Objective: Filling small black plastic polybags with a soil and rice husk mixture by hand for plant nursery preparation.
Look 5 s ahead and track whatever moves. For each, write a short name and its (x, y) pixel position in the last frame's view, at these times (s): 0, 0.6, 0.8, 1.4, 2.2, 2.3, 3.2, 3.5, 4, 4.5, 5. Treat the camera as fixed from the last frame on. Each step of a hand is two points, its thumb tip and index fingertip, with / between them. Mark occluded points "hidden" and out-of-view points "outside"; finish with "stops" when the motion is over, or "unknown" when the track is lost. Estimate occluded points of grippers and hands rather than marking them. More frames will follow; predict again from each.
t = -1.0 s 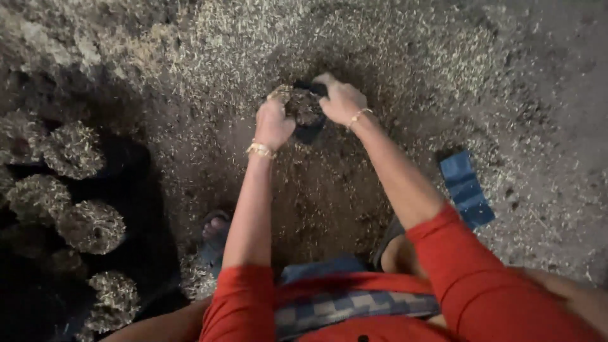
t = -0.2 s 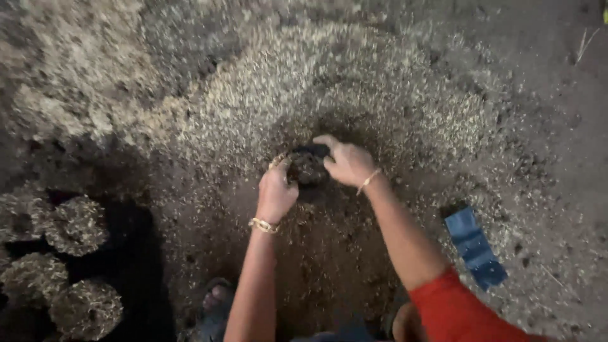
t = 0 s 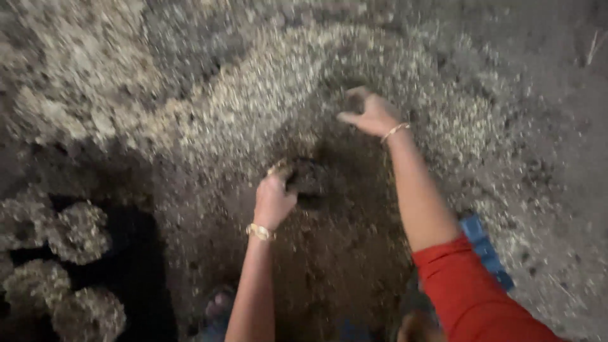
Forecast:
black polybag with soil mix: (304, 180) (314, 183) (312, 180) (303, 181) (311, 180) (310, 178) (305, 177) (308, 168) (311, 179) (310, 161) (305, 167)
left hand: (296, 187)/(290, 172) (293, 187)/(298, 172) (293, 185)/(295, 168) (296, 181)/(290, 166) (308, 179)/(287, 162) (308, 177)/(289, 158) (285, 169)/(278, 171) (285, 174)/(276, 176) (303, 174)/(293, 170) (294, 165)/(283, 163) (298, 165)/(286, 158)
right hand: (342, 119)/(349, 98) (337, 154)/(347, 144) (337, 150)/(348, 141) (289, 170)/(292, 154) (365, 163)/(381, 141) (359, 167)/(377, 148) (301, 155)/(303, 156) (328, 142)/(318, 131) (337, 134)/(336, 142) (328, 137)/(313, 114) (335, 162)/(334, 155)

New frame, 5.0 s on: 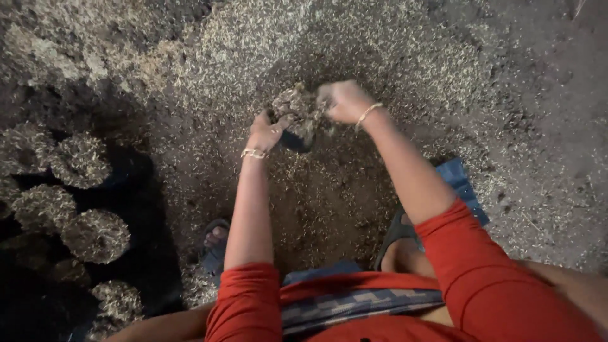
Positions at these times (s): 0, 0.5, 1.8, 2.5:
black polybag with soil mix: (295, 121) (298, 122) (297, 120) (303, 139)
left hand: (288, 118)/(277, 112) (291, 112)/(286, 102) (278, 117)/(272, 130) (298, 132)/(268, 126)
right hand: (326, 113)/(325, 106) (300, 114)/(286, 83) (314, 116)/(334, 125) (315, 93)/(317, 66)

